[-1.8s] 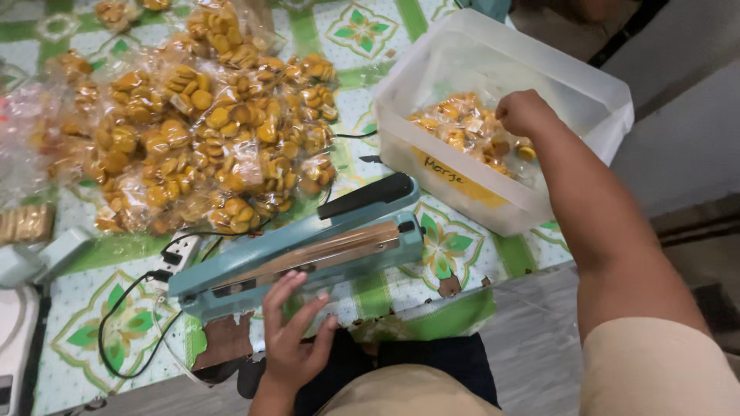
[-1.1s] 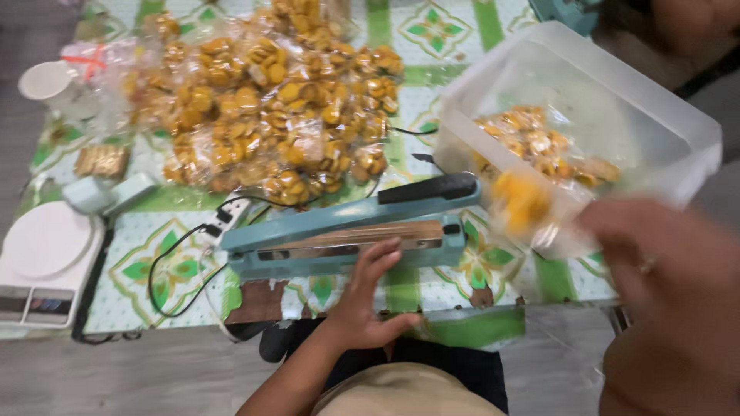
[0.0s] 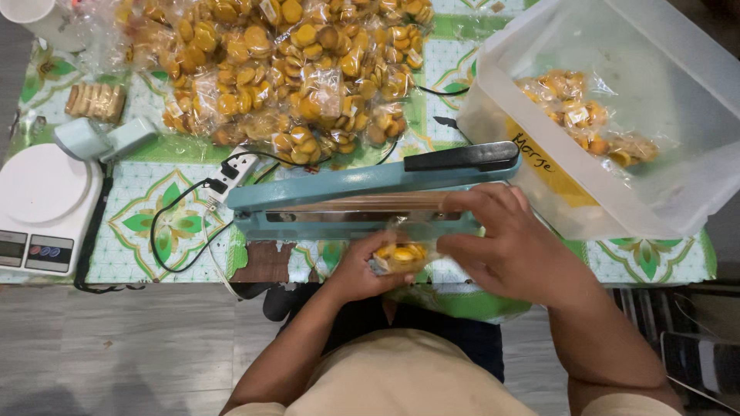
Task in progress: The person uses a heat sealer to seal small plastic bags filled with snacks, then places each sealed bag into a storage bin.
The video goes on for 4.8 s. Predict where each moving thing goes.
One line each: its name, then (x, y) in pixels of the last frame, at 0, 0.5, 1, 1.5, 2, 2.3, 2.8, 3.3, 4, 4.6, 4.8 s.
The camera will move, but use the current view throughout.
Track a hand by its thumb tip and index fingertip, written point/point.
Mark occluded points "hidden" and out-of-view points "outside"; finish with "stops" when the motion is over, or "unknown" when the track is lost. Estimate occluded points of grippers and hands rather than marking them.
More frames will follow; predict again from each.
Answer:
teal heat sealer with black handle: (372, 194) (372, 194) (372, 194) (372, 194) (372, 194) (362, 212) (363, 212) (363, 214) (367, 212) (370, 200) (370, 200)
small clear bag of yellow snacks: (401, 257) (396, 253) (398, 255) (396, 264) (392, 239) (390, 242) (389, 243) (392, 247) (395, 247) (234, 17) outside
left hand: (411, 278)/(407, 240) (413, 273)/(402, 237) (394, 261)/(396, 241) (380, 251)/(393, 241) (389, 248)/(398, 244) (389, 249)/(397, 247) (394, 265)/(367, 234) (398, 263)/(394, 234) (395, 257)/(395, 233) (274, 188)/(263, 157) (292, 215)/(275, 186)
right hand: (450, 265)/(439, 247) (409, 269)/(409, 252) (414, 251)/(411, 243) (413, 227)/(413, 219) (485, 183)/(482, 161) (452, 196)/(453, 188) (452, 202)/(454, 194) (453, 203)/(454, 197) (452, 195)/(453, 188) (682, 123)/(687, 97) (632, 157)/(640, 134)

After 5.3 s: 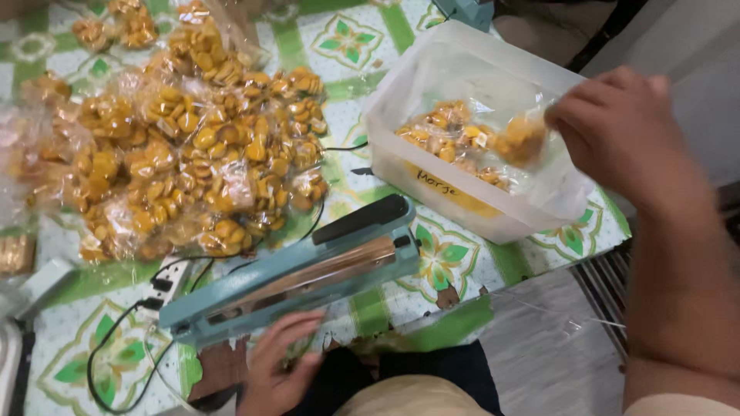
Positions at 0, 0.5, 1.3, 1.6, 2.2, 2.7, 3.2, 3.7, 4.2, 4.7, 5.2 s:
small clear bag of yellow snacks: (520, 139) (377, 316) (334, 330) (325, 320) (337, 302) (338, 308) (337, 310) (335, 309) (336, 309) (225, 279) hidden
small clear bag of yellow snacks: hidden (507, 167) (507, 167) (507, 167) (507, 167) (507, 167) (507, 167) (507, 167) (507, 167) (507, 167) (525, 154)
left hand: (316, 354)/(310, 322) (395, 333)/(376, 290) (353, 348)/(346, 315) (352, 336)/(341, 307) (332, 305)/(342, 299) (333, 314)/(328, 304) (338, 322)/(317, 293) (346, 326)/(331, 296) (344, 325)/(334, 295) (281, 300)/(262, 270) (252, 251)/(219, 224)
right hand: (568, 133)/(555, 133) (407, 334)/(390, 299) (378, 321)/(369, 313) (344, 311)/(340, 283) (401, 225)/(403, 209) (379, 247)/(380, 241) (381, 248)/(382, 243) (383, 248)/(384, 243) (376, 248)/(377, 242) unknown

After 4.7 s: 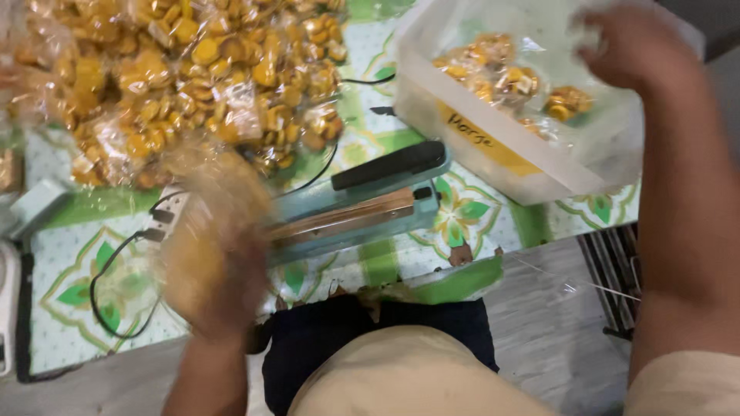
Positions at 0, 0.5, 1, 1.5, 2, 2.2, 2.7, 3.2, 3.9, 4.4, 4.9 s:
teal heat sealer with black handle: (330, 208) (330, 208) (330, 208) (330, 208) (330, 208) (330, 208) (330, 208) (330, 208) (330, 208) (330, 208) (280, 243)
small clear bag of yellow snacks: (568, 103) (549, 83) (561, 43) (333, 307) (324, 292) (316, 286) (319, 290) (326, 306) (331, 280) (326, 255) (333, 261)
left hand: (272, 248)/(248, 216) (235, 194)/(193, 163) (266, 254)/(221, 212) (370, 321)/(374, 264) (355, 297)/(341, 255) (355, 284)/(332, 247) (361, 285)/(339, 251) (352, 296)/(354, 262) (318, 261)/(342, 243) (328, 262)/(346, 254) (325, 265)/(342, 261)

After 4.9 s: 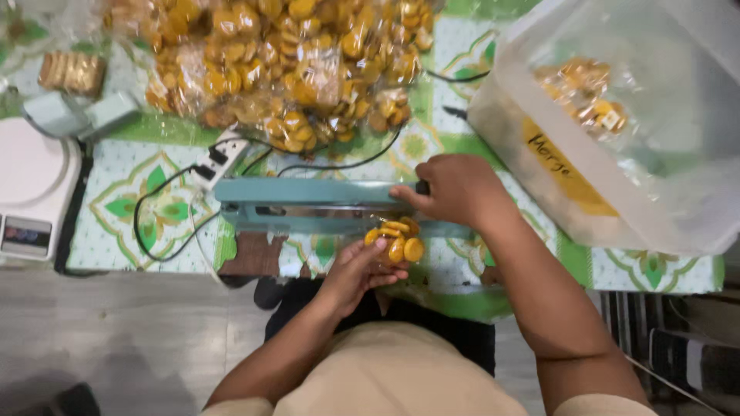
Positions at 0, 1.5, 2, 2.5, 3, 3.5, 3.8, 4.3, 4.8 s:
teal heat sealer with black handle: (358, 205) (357, 199) (364, 182) stops
translucent plastic bin labeled Marge: (613, 125) (613, 125) (613, 125) (653, 109) (628, 110) stops
small clear bag of yellow snacks: hidden hidden hidden hidden hidden (628, 113) (558, 212) (412, 249) (400, 243)
left hand: (380, 240)/(395, 241) (401, 246)/(401, 215) (403, 246)/(405, 232) (338, 147)/(290, 84) (339, 143)/(300, 86) (347, 150)/(309, 93) (423, 287)/(414, 205) (409, 262)/(408, 211) (399, 257)/(391, 208)
right hand: (393, 190)/(431, 188) (396, 186)/(433, 184) (505, 130)/(525, 95) (591, 170)/(583, 185) (574, 87)/(570, 77) (697, 76)/(714, 63) (635, 211)/(633, 205) (435, 290)/(446, 253) (407, 272)/(410, 253)

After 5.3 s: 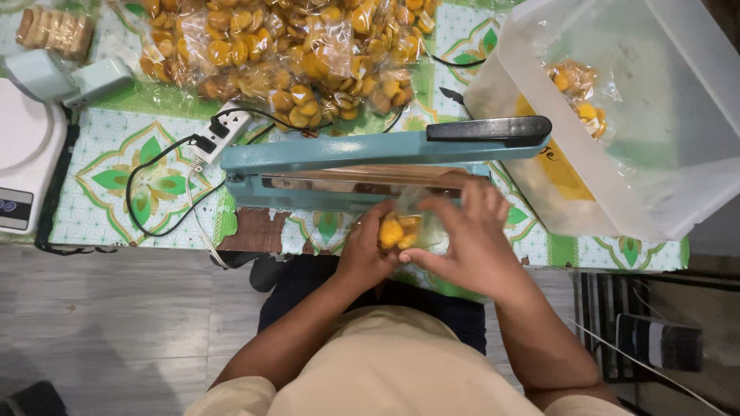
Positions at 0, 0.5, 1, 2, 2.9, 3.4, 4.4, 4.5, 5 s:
teal heat sealer with black handle: (373, 164) (373, 164) (373, 164) (373, 164) (359, 189) (354, 188) (367, 176) stops
small clear bag of yellow snacks: (400, 230) (404, 254) (396, 228) (394, 216) (395, 223) (393, 222) (381, 220) (360, 266) hidden
left hand: (406, 249)/(392, 203) (407, 270)/(416, 234) (387, 225)/(393, 222) (385, 223)/(395, 222) (397, 244)/(383, 209) (397, 238)/(395, 210) (386, 246)/(391, 228) (367, 224)/(366, 209) (342, 206)/(334, 171)
right hand: (406, 257)/(419, 214) (443, 249)/(447, 244) (413, 248)/(431, 203) (592, 98)/(570, 89) (399, 185)/(428, 179) (396, 182)/(430, 179) (606, 87)/(627, 68) (643, 69)/(654, 60) (520, 94)/(528, 52)

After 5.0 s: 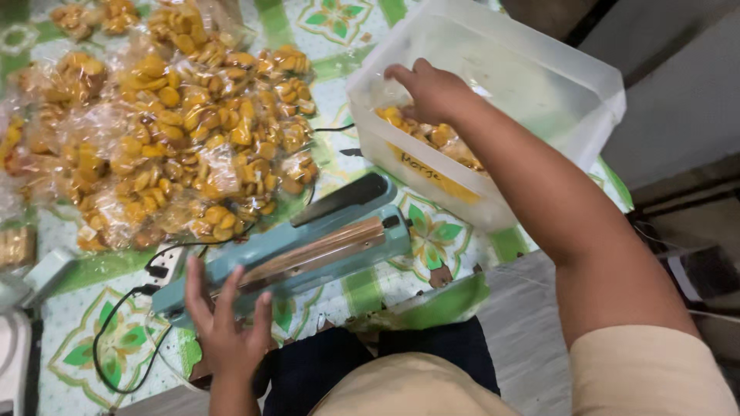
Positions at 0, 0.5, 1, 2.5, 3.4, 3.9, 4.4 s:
teal heat sealer with black handle: (289, 252) (289, 252) (289, 252) (289, 252) (289, 252) (263, 263) (280, 264)
small clear bag of yellow snacks: (397, 118) (447, 100) (374, 321) (336, 293) (335, 280) (335, 269) (335, 273)
left hand: (265, 290)/(238, 266) (335, 332)/(315, 286) (397, 343)/(393, 283) (349, 300)/(327, 274) (348, 292)/(342, 272) (332, 282)/(339, 270) (333, 282)/(344, 278)
right hand: (411, 115)/(401, 78) (486, 83)/(495, 77) (389, 297)/(374, 289) (332, 316)/(331, 304) (343, 241)/(344, 232) (315, 208)/(332, 180) (329, 241)/(353, 221)

